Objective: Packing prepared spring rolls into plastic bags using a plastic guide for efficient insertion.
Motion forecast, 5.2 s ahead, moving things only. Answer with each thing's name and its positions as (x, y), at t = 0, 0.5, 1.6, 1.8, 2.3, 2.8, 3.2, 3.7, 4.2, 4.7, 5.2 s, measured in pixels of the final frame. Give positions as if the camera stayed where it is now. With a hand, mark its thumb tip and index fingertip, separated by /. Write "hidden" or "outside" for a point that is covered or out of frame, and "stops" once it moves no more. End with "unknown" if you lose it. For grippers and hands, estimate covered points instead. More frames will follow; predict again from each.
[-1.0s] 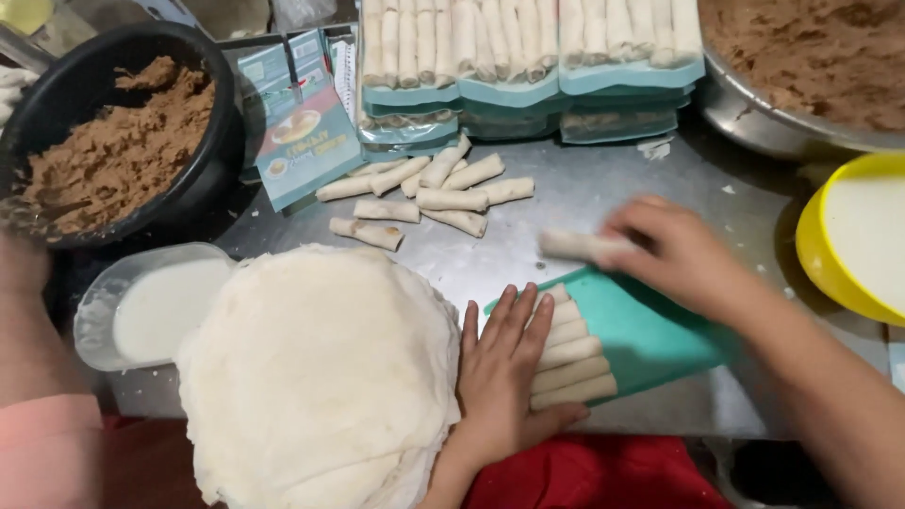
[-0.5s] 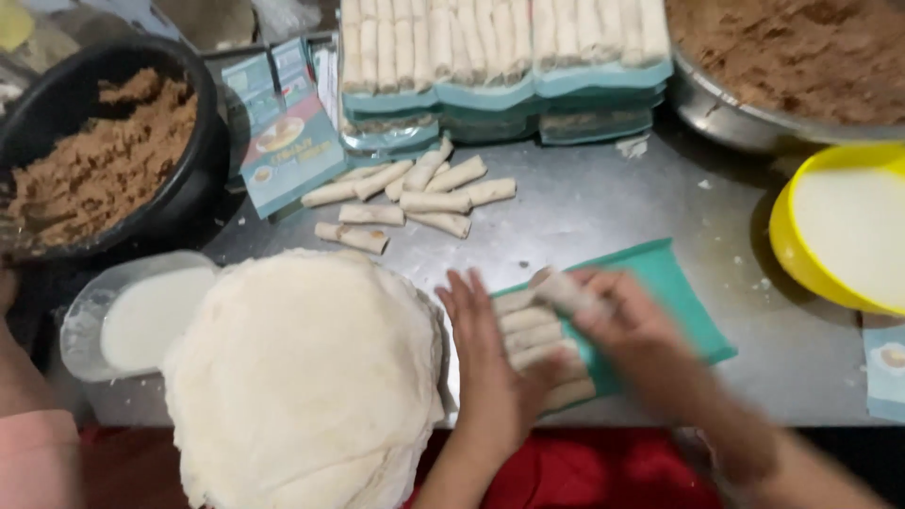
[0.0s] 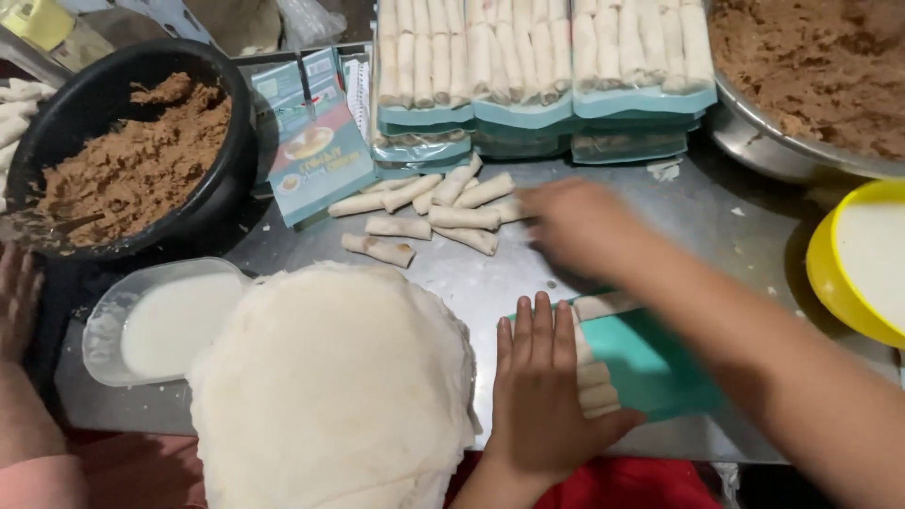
bunch of three spring rolls: (475, 222) (470, 226) (615, 327) stops
pair of spring rolls: (450, 185) (450, 185) (450, 185) (450, 185) (521, 197) (600, 209) (644, 364) (663, 380) (637, 375) (635, 372) (639, 362)
spring roll: (485, 191) (485, 191) (485, 191) (485, 191) (442, 191) (575, 244) stops
left hand: (639, 426)/(565, 307) (608, 415)/(538, 311) (586, 347)/(598, 278) (607, 356)/(607, 280) (606, 359)/(597, 316) (611, 356)/(604, 277) (628, 384)/(606, 279) (622, 334)/(611, 275) (609, 336)/(608, 277) (602, 385)/(586, 309) (601, 394)/(633, 345)
right hand: (537, 232)/(538, 220) (469, 250)/(476, 203) (629, 361)/(620, 330) (638, 361)/(637, 361) (472, 204)/(459, 190) (595, 229)/(611, 222) (659, 372)/(642, 356) (684, 389)/(672, 368) (664, 380)/(650, 372) (650, 368)/(649, 371) (696, 315)/(712, 242)

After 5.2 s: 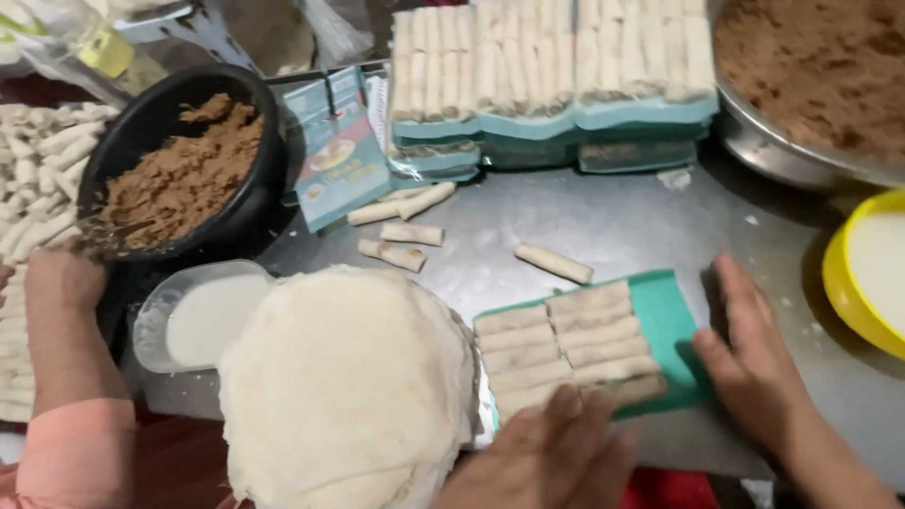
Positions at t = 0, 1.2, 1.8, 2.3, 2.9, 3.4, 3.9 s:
green plastic guide sheet: (591, 353) (591, 353) (591, 353) (591, 353) (591, 353) (591, 348) (677, 381)
printed light blue plastic bag: (341, 170) (465, 288) (657, 310) (588, 258) (539, 365) (520, 287) (521, 293)
bunch of three spring rolls: (597, 334) (597, 334) (597, 334) (597, 334) (591, 339) (588, 342) (677, 372)
pair of spring rolls: (619, 379) hidden hidden hidden hidden (602, 380) (691, 418)
left hand: (582, 408)/(614, 362) (515, 338)/(523, 325) (604, 394)/(656, 331) (663, 404)/(663, 420) (440, 324)/(450, 297) (491, 311)/(492, 265) (575, 335)/(590, 310)
right hand: (698, 334)/(718, 260) (570, 445)/(580, 402) (629, 404)/(644, 324) (637, 323)/(621, 262) (701, 398)/(640, 318) (618, 444)/(556, 300) (742, 465)/(693, 331)

